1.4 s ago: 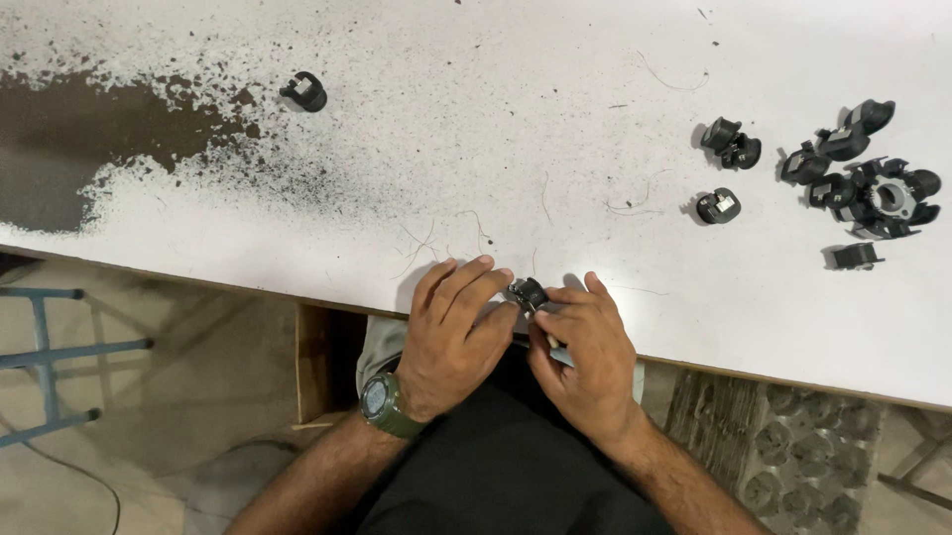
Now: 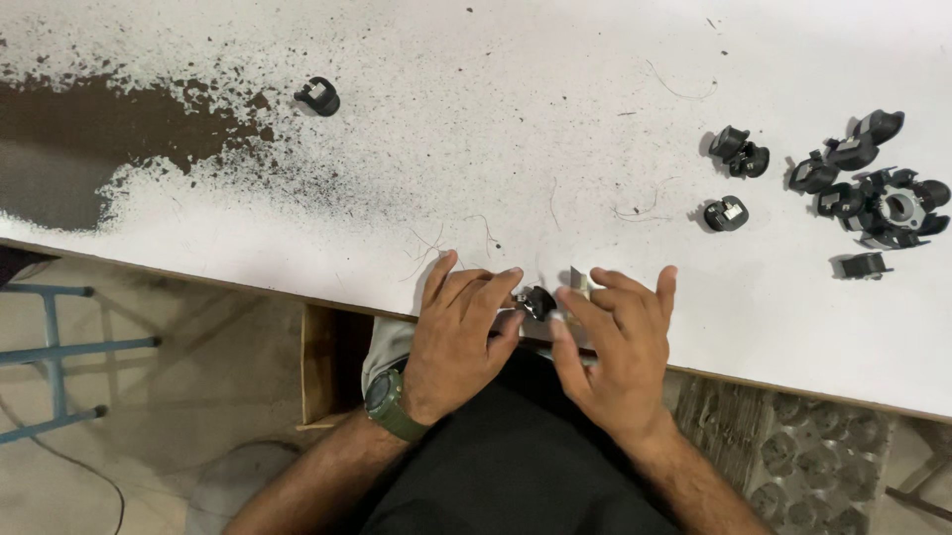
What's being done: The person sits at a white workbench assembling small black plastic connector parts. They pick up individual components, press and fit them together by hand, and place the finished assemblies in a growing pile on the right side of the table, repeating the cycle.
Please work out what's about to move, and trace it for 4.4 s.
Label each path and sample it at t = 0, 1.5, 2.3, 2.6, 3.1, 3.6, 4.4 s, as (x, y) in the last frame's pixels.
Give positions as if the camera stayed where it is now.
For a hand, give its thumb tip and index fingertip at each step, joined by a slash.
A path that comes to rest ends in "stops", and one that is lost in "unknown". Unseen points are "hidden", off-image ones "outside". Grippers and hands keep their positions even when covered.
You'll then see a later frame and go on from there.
black plastic connector part: (535, 302) (545, 312) (720, 168) stops
black plastic connector part: (318, 97) (318, 97) (316, 95) (406, 144) (558, 306) stops
small blade with taped handle: (582, 284) (559, 358) (686, 273) (638, 266) (576, 279) (595, 287) (574, 353)
left hand: (516, 317)/(514, 281) (525, 332)/(516, 326) (352, 112)/(299, 112) (429, 146)/(404, 142) (547, 326)/(542, 307) (544, 358)/(558, 322) (533, 328)/(532, 319)
right hand: (554, 325)/(558, 301) (546, 352)/(553, 339) (677, 274)/(698, 262) (635, 291)/(627, 276) (543, 325)/(558, 287) (557, 338)/(573, 297) (559, 349)/(573, 336)

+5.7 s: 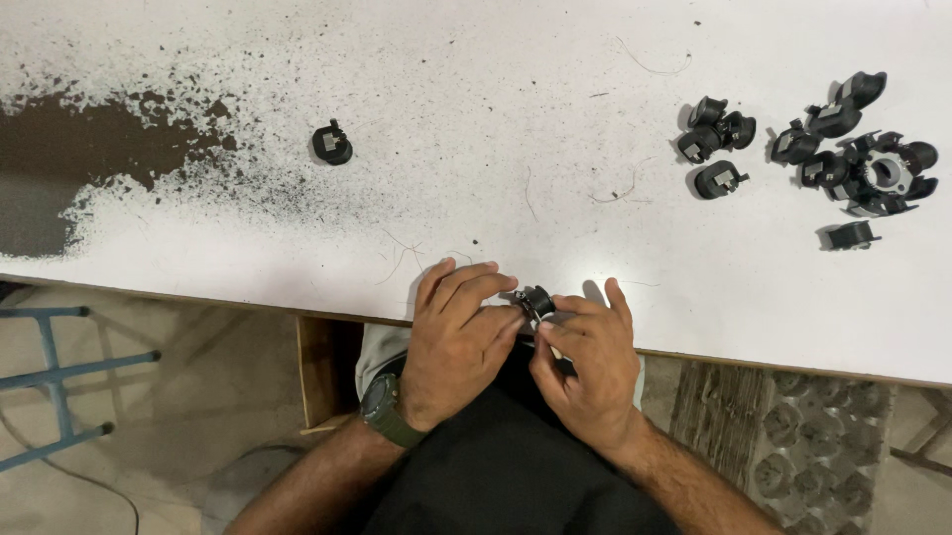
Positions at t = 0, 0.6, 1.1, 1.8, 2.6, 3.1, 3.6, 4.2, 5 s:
small blade with taped handle: (555, 351) (555, 353) (554, 350) (555, 351) (541, 343) (541, 334) (586, 312) (560, 277) (558, 278)
left hand: (517, 322)/(516, 314) (515, 323)/(512, 318) (515, 319)/(514, 315) (522, 323)/(517, 320) (517, 318)/(516, 311) (518, 319)/(518, 309) (512, 315)/(510, 288) (504, 314)/(506, 300) (498, 317)/(500, 311)
right hand: (540, 340)/(546, 330) (544, 341)/(549, 334) (542, 339)/(548, 333) (541, 339)/(548, 331) (540, 343)/(543, 340) (541, 334)/(541, 334) (557, 326)/(559, 310) (525, 322)/(542, 290) (524, 325)/(541, 293)

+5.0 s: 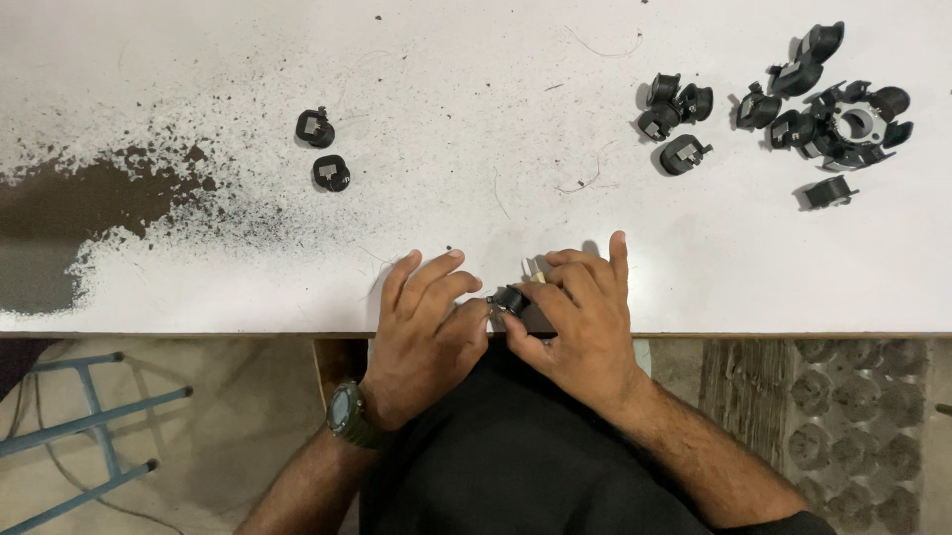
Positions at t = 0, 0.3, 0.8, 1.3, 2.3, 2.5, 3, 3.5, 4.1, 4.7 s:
black plastic connector part: (507, 300) (511, 302) (528, 295) (531, 294) (660, 151) stops
black plastic connector part: (330, 172) (330, 172) (330, 172) (330, 172) (381, 218) (452, 257) (528, 287) (521, 290) stops
small blade with taped handle: (537, 272) (535, 273) (541, 322) (544, 318) (534, 296) (559, 247) (555, 256) (547, 325) (546, 336) (529, 327)
left hand: (483, 317)/(482, 311) (488, 313)/(487, 298) (504, 314)/(492, 313) (512, 318)/(499, 315) (390, 236)/(378, 196) (445, 268)/(451, 240) (507, 319)/(514, 295) (503, 308)/(502, 297) (509, 321)/(508, 311) (502, 313)/(502, 307)
right hand: (510, 322)/(521, 289) (513, 325)/(521, 291) (542, 332)/(540, 317) (541, 326)/(539, 314) (527, 312)/(527, 291) (557, 282)/(556, 261) (528, 311)/(539, 273) (538, 329)/(549, 311) (528, 326)/(534, 315) (528, 335)/(528, 329)

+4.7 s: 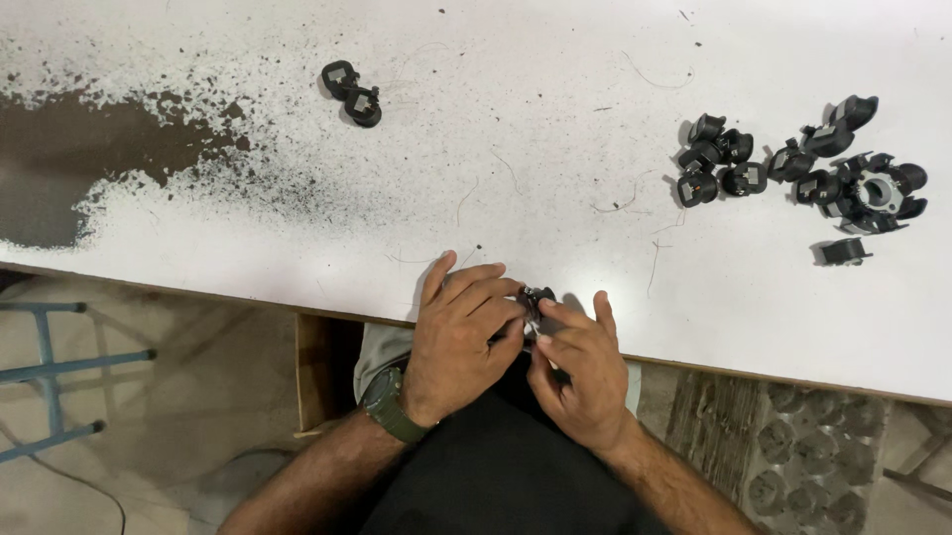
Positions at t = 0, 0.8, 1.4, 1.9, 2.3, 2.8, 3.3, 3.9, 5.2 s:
small blade with taped handle: (541, 339) (583, 323) (569, 282) (558, 286) (552, 287) (548, 289) (544, 289) (545, 288) (579, 301)
left hand: (518, 321)/(519, 315) (510, 314)/(510, 289) (513, 306)/(515, 297) (501, 307)/(504, 304) (498, 301)/(500, 302) (497, 304)/(497, 303) (502, 311)/(501, 307) (495, 312)/(501, 301) (519, 316)/(516, 311)
right hand: (538, 346)/(542, 340) (562, 333)/(564, 321) (534, 325)/(555, 295) (524, 331)/(544, 301) (521, 331)/(540, 303) (516, 334)/(535, 303) (512, 337)/(532, 305) (517, 339)/(531, 308) (553, 333)/(560, 311)

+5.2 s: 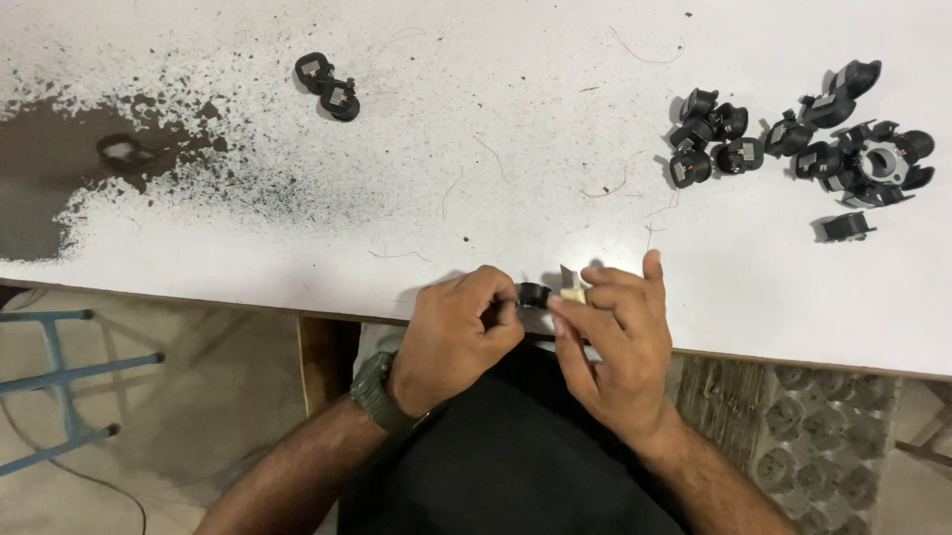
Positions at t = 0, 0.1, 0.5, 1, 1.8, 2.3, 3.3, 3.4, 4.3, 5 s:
black plastic connector part: (533, 296) (532, 293) (533, 295) (535, 295) (536, 296) (535, 296) (734, 211) stops
black plastic connector part: (123, 152) (123, 152) (123, 152) (123, 152) (123, 152) (123, 152) (414, 173) (482, 249) (550, 301) (540, 292)
small blade with taped handle: (573, 290) (556, 329) (550, 349) (551, 349) (558, 347) (563, 347) (587, 272) (573, 266) (570, 265) (552, 339)
left hand: (512, 308)/(509, 303) (513, 306)/(511, 301) (516, 307)/(512, 303) (515, 308)/(513, 303) (517, 311)/(515, 305) (516, 310)/(514, 304) (422, 196)/(410, 165) (470, 258)/(475, 230) (525, 320)/(533, 291) (520, 318)/(521, 302)
right hand: (547, 324)/(553, 301) (545, 337)/(554, 319) (534, 341)/(543, 330) (534, 340)/(542, 329) unknown

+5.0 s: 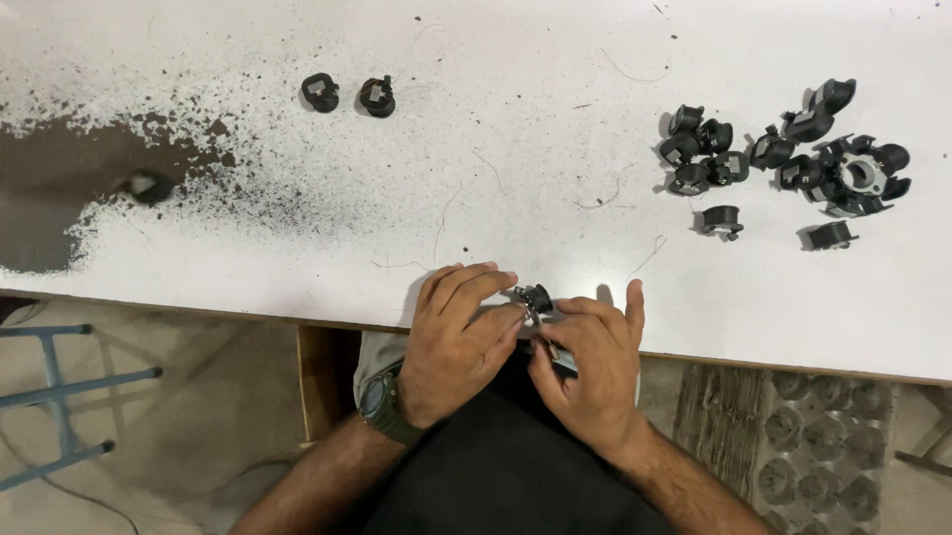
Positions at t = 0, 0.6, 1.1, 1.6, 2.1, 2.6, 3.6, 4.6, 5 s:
black plastic connector part: (376, 97) (376, 97) (376, 97) (376, 97) (376, 97) (376, 97) (376, 97) (438, 157) (503, 297)
black plastic connector part: (535, 299) (534, 299) (530, 298) (530, 302) (527, 302) (524, 305) (534, 307) (689, 199) (689, 199)
small blade with taped handle: (549, 346) (551, 348) (539, 338) (540, 327) (558, 275) (551, 280) (556, 354) (618, 258) (539, 273)
left hand: (517, 326)/(518, 310) (524, 328)/(523, 316) (511, 319)/(511, 315) (509, 320)/(511, 313) (503, 306)/(507, 293) (499, 331)/(503, 312) (516, 325)/(504, 322) (449, 173)/(429, 153) (528, 312)/(490, 280)
right hand: (537, 343)/(548, 331) (535, 341)/(543, 333) (534, 343)/(541, 341) (535, 337)/(533, 329) (528, 324)/(542, 286) (520, 327)/(536, 295) (540, 347)/(545, 334) (608, 288)/(598, 274) (517, 334)/(525, 286)

